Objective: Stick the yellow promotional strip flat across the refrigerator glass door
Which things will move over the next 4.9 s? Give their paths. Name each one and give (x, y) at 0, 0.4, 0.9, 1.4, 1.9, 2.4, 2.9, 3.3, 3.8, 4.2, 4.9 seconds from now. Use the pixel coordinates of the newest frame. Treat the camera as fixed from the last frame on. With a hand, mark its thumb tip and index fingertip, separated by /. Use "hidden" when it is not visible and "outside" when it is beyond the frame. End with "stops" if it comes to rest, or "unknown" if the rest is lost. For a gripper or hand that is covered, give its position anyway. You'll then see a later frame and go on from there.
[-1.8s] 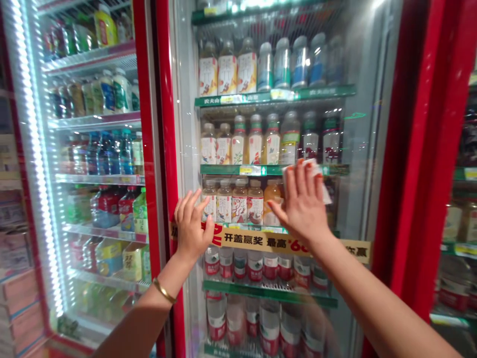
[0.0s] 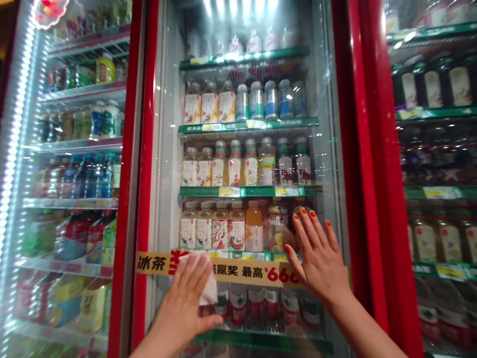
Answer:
white wiping cloth: (200, 277) (211, 275) (224, 268) (237, 265) (215, 282) (215, 318) (199, 324) (213, 306) (220, 309) (222, 284) (204, 298)
left hand: (221, 311)/(211, 258) (225, 298)/(208, 246) (242, 306)/(227, 249) (252, 298)/(241, 247) (230, 307)/(216, 261) (232, 341)/(219, 296) (222, 332)/(200, 297) (234, 329)/(210, 281) (240, 328)/(215, 281) (241, 306)/(210, 266) (234, 310)/(206, 274)
right hand: (287, 244)/(296, 217) (286, 244)/(295, 217) (287, 244)/(295, 217) (288, 249)/(294, 223) (293, 262)/(296, 236) (295, 263)/(297, 238) (293, 267)/(297, 240) stops

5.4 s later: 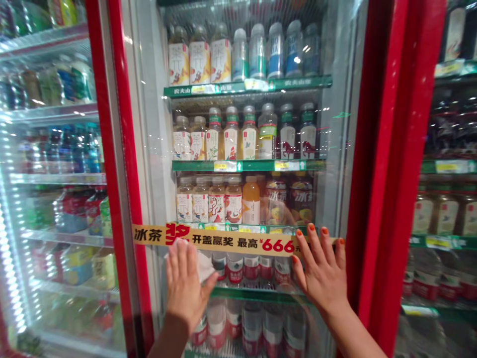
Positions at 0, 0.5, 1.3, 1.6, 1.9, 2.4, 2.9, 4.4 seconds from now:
white wiping cloth: (193, 264) (188, 266) (217, 274) (175, 246) (196, 276) (197, 265) (212, 267) (171, 286)
left hand: (220, 270)/(196, 244) (213, 268)/(189, 246) (232, 290)/(208, 257) (195, 255)/(165, 238) (219, 279)/(194, 253) (223, 268)/(196, 241) (240, 274)/(219, 244) (199, 281)/(171, 269)
right hand: (292, 253)/(300, 231) (293, 274)/(303, 254) stops

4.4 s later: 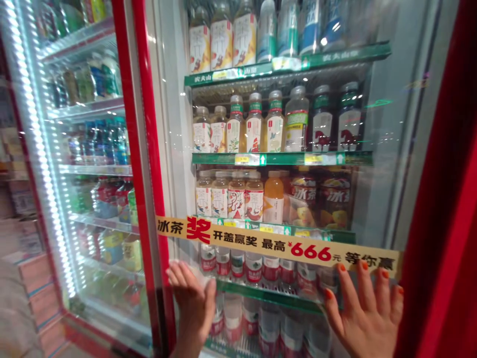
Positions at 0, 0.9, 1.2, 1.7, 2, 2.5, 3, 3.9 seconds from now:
white wiping cloth: (192, 277) (195, 266) (230, 273) (258, 276) (226, 237) (302, 238) (335, 203) (298, 169)
left hand: (218, 276)/(192, 261) (221, 268)/(193, 246) (254, 291)/(223, 249) (277, 293)/(248, 249) (253, 248)/(224, 222) (253, 257)/(240, 226) (210, 229)/(195, 207) (210, 229)/(194, 207)
right hand: (324, 287)/(343, 268) (327, 287)/(343, 269) (326, 288)/(343, 268) (324, 284)/(342, 269) (330, 289)/(344, 269) (297, 266)/(318, 228) (291, 233)/(328, 190) (263, 211)/(276, 149)

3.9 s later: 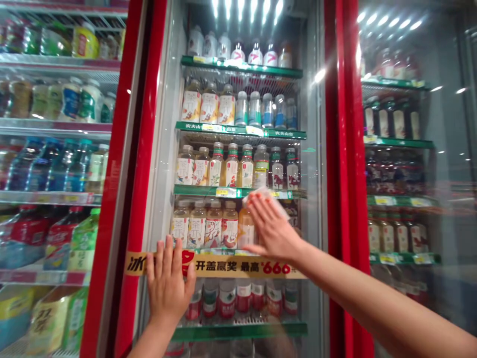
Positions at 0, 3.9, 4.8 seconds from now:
white wiping cloth: (267, 205) (290, 268) (317, 261)
right hand: (243, 236)/(253, 191) (259, 316)/(271, 282) (286, 280)/(309, 261)

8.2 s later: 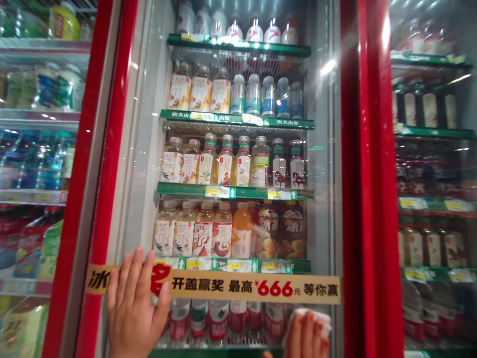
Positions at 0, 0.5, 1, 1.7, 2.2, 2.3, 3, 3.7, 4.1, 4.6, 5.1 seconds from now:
white wiping cloth: (311, 324) (311, 330) (314, 343) (332, 281) (304, 301) (307, 279) (285, 281) (331, 315) outside outside outside
left hand: (166, 280)/(151, 254) (166, 280)/(152, 254) (166, 279)/(153, 254) (165, 280)/(149, 255) (161, 282)/(155, 252) (161, 282)/(155, 251) (159, 283)/(149, 256) (161, 283)/(151, 257) (160, 285)/(151, 258) (160, 321)/(152, 296) (155, 342)/(149, 317)
right hand: (266, 325)/(293, 313) (267, 327)/(293, 316) (278, 349)/(297, 329) (290, 299)/(323, 276) (269, 332)/(285, 295) (265, 308)/(288, 273) (257, 312)/(273, 271) (292, 332)/(324, 308) outside outside/(259, 356) outside/(262, 351)

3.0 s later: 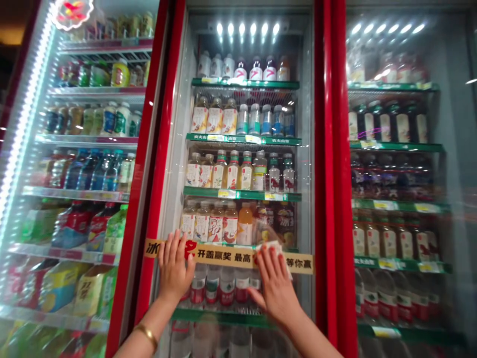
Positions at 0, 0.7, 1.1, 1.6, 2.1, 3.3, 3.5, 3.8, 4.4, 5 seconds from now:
white wiping cloth: (274, 257) (306, 283) (282, 323) (261, 315) (264, 313) (268, 272) (246, 310) (262, 273) (250, 265) (227, 289)
left hand: (189, 254)/(184, 235) (190, 255)/(186, 235) (190, 256)/(186, 236) (188, 281)/(186, 261) (184, 297)/(183, 276) (187, 300)/(183, 277) (187, 299)/(182, 278) (188, 299)/(182, 280) (187, 302)/(183, 279) (186, 300)/(184, 274)
right hand: (254, 277)/(265, 248) (279, 295)/(301, 279) (253, 336)/(274, 310) (239, 336)/(254, 306) (238, 332)/(257, 303) (233, 299)/(260, 274) (221, 337)/(239, 300) (229, 298)/(253, 273) (220, 293)/(243, 265) (206, 322)/(217, 287)

